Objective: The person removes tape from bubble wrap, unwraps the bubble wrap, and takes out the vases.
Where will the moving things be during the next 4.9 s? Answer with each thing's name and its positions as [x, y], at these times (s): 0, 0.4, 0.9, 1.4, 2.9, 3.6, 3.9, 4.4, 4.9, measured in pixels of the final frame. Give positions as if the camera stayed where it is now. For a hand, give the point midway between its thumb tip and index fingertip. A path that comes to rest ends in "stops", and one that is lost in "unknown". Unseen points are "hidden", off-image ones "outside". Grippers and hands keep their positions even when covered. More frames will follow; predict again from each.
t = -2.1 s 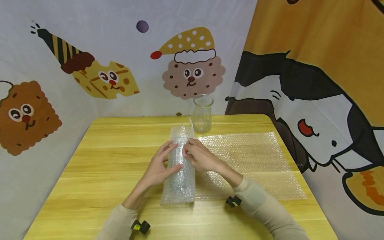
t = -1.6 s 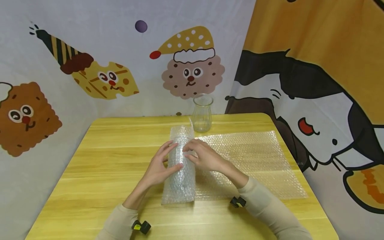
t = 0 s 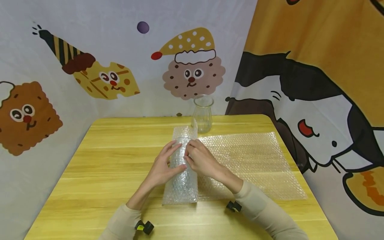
right hand: [186, 159] [186, 159] [187, 158] [187, 160] [201, 157] [215, 168] [220, 170] [232, 162] [216, 157]

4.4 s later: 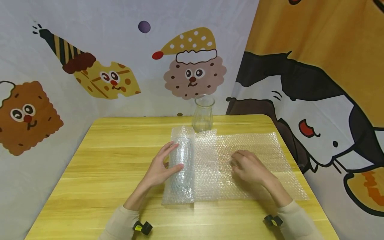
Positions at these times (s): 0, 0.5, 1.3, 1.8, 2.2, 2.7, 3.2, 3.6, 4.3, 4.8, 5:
ribbed glass vase: [182, 165] [182, 165] [182, 165] [180, 165] [178, 165] [176, 165] [176, 165] [176, 165] [175, 165] [172, 165] [170, 166]
right hand: [233, 162] [217, 158] [209, 172] stops

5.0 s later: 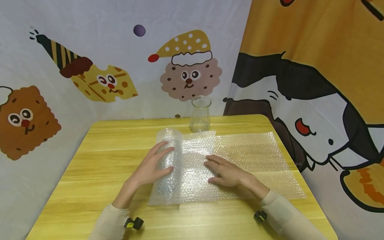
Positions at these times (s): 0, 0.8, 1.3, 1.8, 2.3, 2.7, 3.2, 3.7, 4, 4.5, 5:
ribbed glass vase: [167, 167] [164, 166] [160, 166] [160, 165] [161, 166] [161, 166] [160, 166] [157, 166] [155, 166] [152, 165] [149, 165]
bubble wrap sheet: [182, 168] [181, 167] [179, 168] [179, 168] [179, 168] [180, 168] [179, 168] [178, 168] [176, 168] stops
left hand: [174, 159] [164, 157] [158, 158] [157, 158] [170, 154] [174, 158] [170, 159] [164, 158] [159, 157] [155, 157] [148, 157]

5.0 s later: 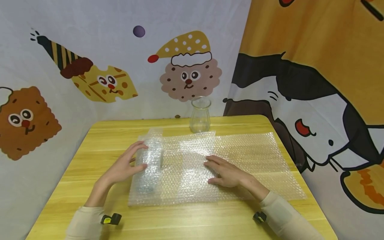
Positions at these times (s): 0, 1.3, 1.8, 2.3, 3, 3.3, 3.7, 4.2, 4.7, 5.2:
ribbed glass vase: [149, 165] [146, 166] [146, 166] [146, 166] [143, 166] [142, 166] [140, 166] [138, 166] [135, 166] [132, 166]
left hand: [148, 157] [142, 157] [152, 153] [154, 155] [149, 154] [148, 153] [142, 155] [135, 155] [129, 155] [123, 156]

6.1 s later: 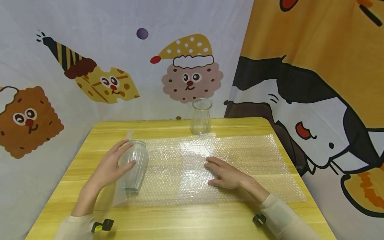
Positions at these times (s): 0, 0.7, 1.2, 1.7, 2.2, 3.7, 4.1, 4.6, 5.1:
ribbed glass vase: [134, 167] [132, 166] [128, 167] [123, 167] [118, 168] stops
bubble wrap sheet: [167, 170] [167, 170] [165, 170] [162, 170] [157, 170] stops
left hand: [134, 154] [137, 157] [128, 157] [118, 157] [110, 159] [114, 149] stops

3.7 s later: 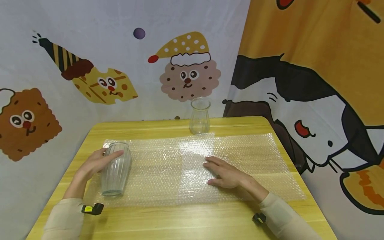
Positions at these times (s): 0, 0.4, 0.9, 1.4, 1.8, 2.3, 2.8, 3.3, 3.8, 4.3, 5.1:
ribbed glass vase: [116, 169] [116, 169] [116, 169] [116, 169] [116, 168] [119, 157] [132, 141] [141, 123] [146, 117] [149, 118] [151, 119]
left hand: [112, 150] [112, 150] [111, 149] [111, 150] [110, 149] [114, 138] [124, 123] [134, 110] [143, 105] [147, 106] [149, 109]

